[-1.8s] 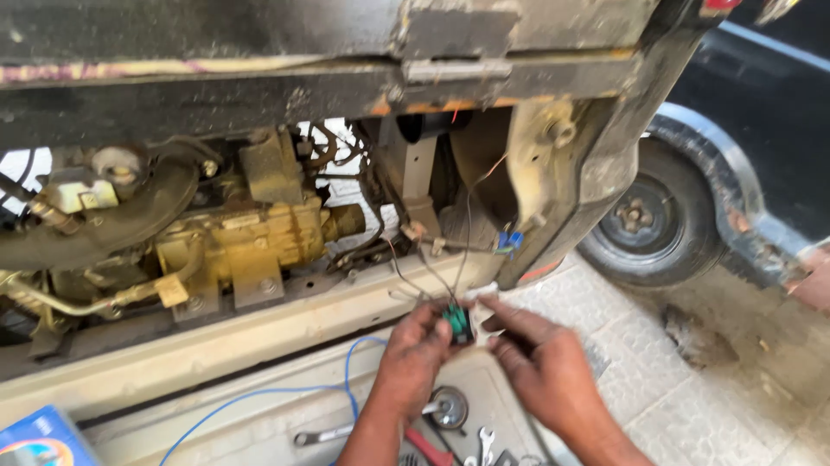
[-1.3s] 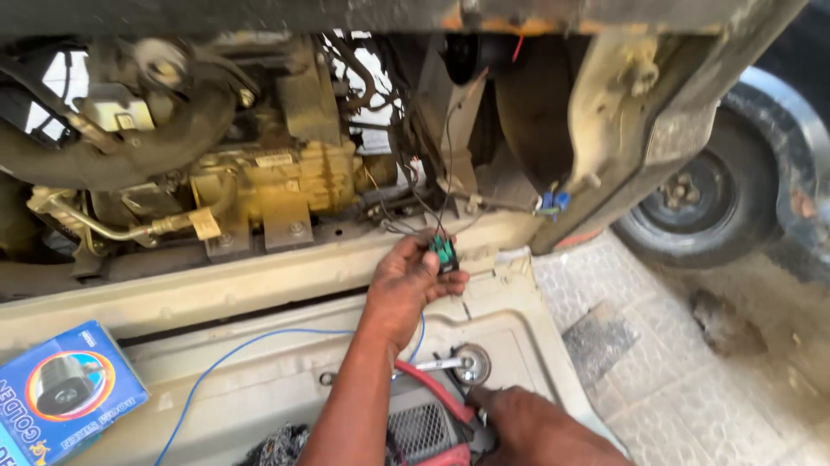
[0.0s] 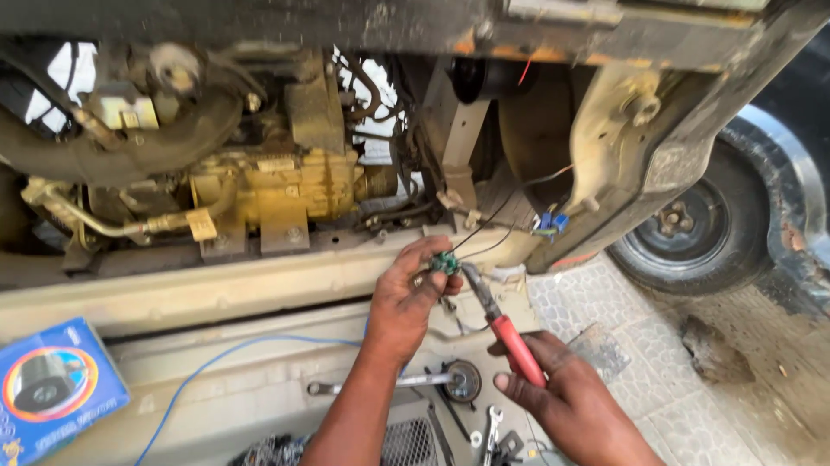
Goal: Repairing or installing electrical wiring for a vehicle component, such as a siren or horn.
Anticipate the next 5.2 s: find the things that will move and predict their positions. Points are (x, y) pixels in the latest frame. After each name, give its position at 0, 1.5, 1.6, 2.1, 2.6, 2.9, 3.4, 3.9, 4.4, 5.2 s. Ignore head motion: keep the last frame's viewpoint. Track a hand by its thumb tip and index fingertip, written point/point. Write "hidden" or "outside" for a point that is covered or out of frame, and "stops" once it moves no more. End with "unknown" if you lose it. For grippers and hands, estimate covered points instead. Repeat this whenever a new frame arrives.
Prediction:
black relay with green connectors and black wires: (444, 264) (450, 265) (446, 262) (475, 295) (490, 305) (489, 310) (529, 355) (475, 410) stops
red-handled cutting pliers: (508, 335) (523, 314) (549, 315) (502, 367) (453, 420) stops
left hand: (444, 272)/(446, 246) (457, 281)/(448, 250) (452, 277)/(443, 249) (469, 286)/(475, 274) (488, 305)/(488, 291) (489, 307)/(490, 293) (506, 316)/(513, 314) (532, 355)/(541, 353) (530, 361)/(535, 362) (525, 365)/(529, 360)
right hand: (498, 384)/(500, 355) (504, 346)/(511, 336) (534, 349)/(536, 341) unknown

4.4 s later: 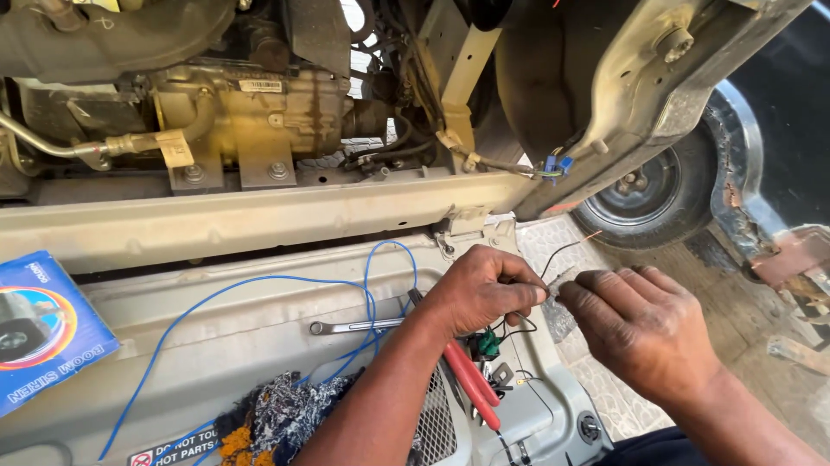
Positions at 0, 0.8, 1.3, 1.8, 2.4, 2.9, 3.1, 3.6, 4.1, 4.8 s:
black relay with green connectors and black wires: (485, 346) (485, 342) (484, 343) (486, 342) (487, 346) (498, 342) (507, 343) (563, 303) (480, 243) (501, 284)
left hand: (542, 296)/(543, 297) (537, 299)/(537, 296) (534, 301)/(530, 299) (534, 301)/(530, 299) (535, 295)/(543, 287) (541, 304)/(539, 289) (534, 267)/(529, 262) (556, 348)/(533, 278) (493, 263)/(489, 235) (508, 299)/(504, 273)
right hand: (573, 307)/(574, 291) (560, 303)/(555, 322) (556, 318)/(566, 333) (553, 323)/(568, 319) (581, 306)/(582, 308) (556, 297)/(555, 297) (570, 308)/(566, 303) (614, 275)/(613, 271) (633, 272)/(639, 267) (560, 261)/(555, 253)

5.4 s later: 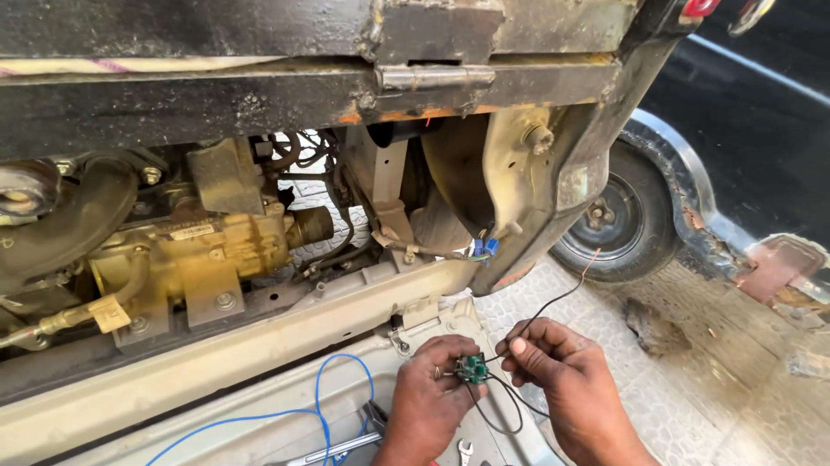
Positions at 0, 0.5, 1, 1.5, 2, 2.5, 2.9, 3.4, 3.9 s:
black relay with green connectors and black wires: (471, 369) (460, 361) (450, 359) (448, 353) (448, 350) (462, 353) (457, 350) (443, 350) (451, 358)
left hand: (480, 392)/(477, 358) (474, 382)/(464, 345) (468, 375)/(454, 346) (461, 372)/(452, 339) (466, 365)/(450, 336) (477, 367)/(461, 344) (476, 361)/(458, 343) (475, 365)/(451, 330) (472, 368)/(455, 338)
right hand: (516, 343)/(507, 349) (518, 349)/(508, 334) (504, 373)/(501, 361) (562, 334)/(549, 328) (476, 376)/(475, 356) (480, 361)/(483, 353) (485, 361)/(482, 351) (512, 345)/(504, 340) (474, 373)/(489, 310)

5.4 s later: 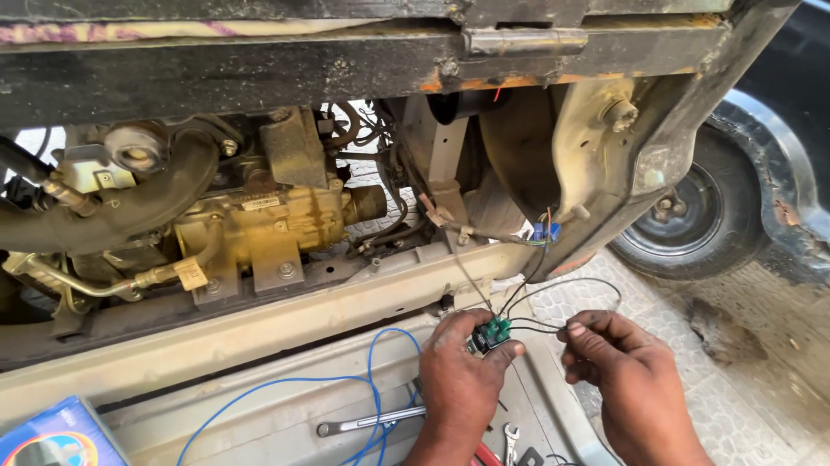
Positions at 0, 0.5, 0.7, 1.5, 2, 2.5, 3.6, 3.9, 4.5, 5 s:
black relay with green connectors and black wires: (490, 335) (494, 337) (496, 341) (495, 358) (465, 338) (462, 348) (474, 378) (498, 385) (503, 395) (512, 406)
left hand: (518, 350)/(488, 319) (523, 345)/(489, 329) (524, 348)/(492, 330) (520, 363)/(493, 343) (497, 342)/(485, 330) (470, 306)/(468, 321) (483, 330)/(482, 343) (516, 369)/(520, 374) (517, 368)/(516, 358) (533, 387)/(532, 383)
right hand: (576, 330)/(568, 325) (593, 318)/(575, 315) (593, 324)/(585, 312) (594, 344)/(590, 321) (530, 386)/(534, 368) (540, 359)/(538, 355) (575, 356)/(576, 335) (581, 350)/(584, 347) (532, 369)/(538, 386) (534, 356)/(535, 378)

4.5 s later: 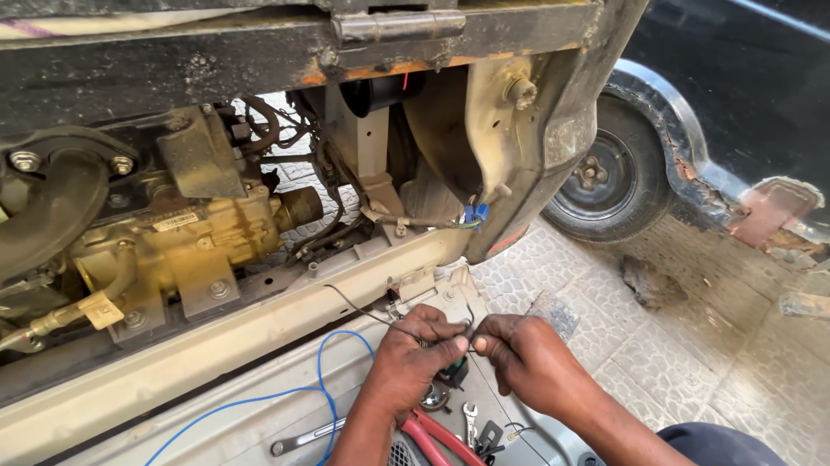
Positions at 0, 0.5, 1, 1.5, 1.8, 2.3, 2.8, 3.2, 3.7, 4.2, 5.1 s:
black relay with green connectors and black wires: (454, 370) (464, 379) (459, 369) (459, 351) (458, 355) (458, 354) (463, 371) (458, 376) (456, 375) (455, 380) (435, 369)
left hand: (464, 343)/(463, 334) (479, 358)/(479, 354) (462, 330)/(470, 345) (471, 335)/(467, 332) (465, 328)/(465, 330) (459, 330)/(459, 336) (476, 339)/(473, 320) (472, 333)/(470, 332) (462, 326)/(466, 327) (465, 351)/(463, 342) (442, 336)/(440, 333)
right hand: (477, 341)/(484, 355) (478, 328)/(482, 349) (470, 341)/(460, 312) (491, 337)/(479, 325) (486, 338)/(483, 327) (472, 346)/(470, 318) (481, 334)/(477, 327) (494, 321)/(487, 310) (488, 334)/(485, 320) (497, 335)/(496, 332) (497, 337)/(491, 321)

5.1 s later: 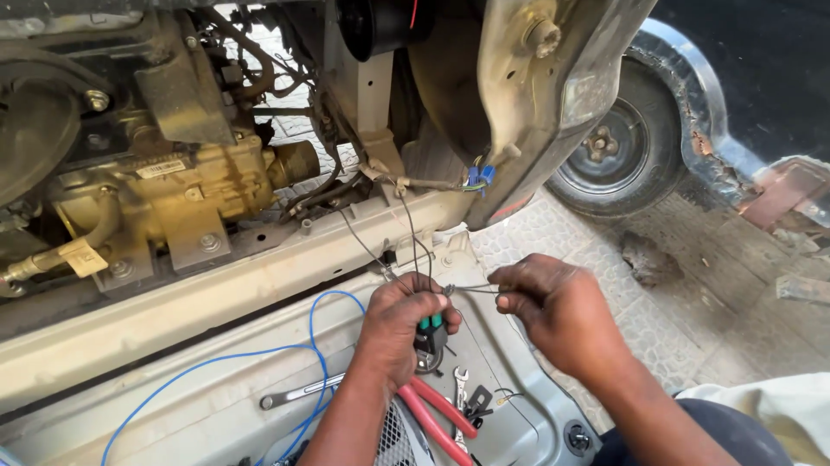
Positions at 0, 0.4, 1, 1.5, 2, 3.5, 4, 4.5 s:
black relay with green connectors and black wires: (431, 333) (444, 353) (447, 343) (453, 344) (473, 354) (484, 362) (492, 364) (491, 352)
left hand: (440, 300)/(438, 297) (446, 316)/(448, 317) (459, 312)/(460, 314) (463, 309)/(466, 312) (492, 322)/(494, 325) (483, 325)/(498, 322) (493, 337)/(502, 337) (491, 334)/(492, 326)
right hand: (496, 303)/(491, 287) (564, 282)/(558, 281) (511, 308)/(505, 302) (469, 338)/(475, 334) (501, 321)/(505, 323) (506, 337)/(500, 322) (500, 345)/(500, 328) (512, 341)/(514, 330)

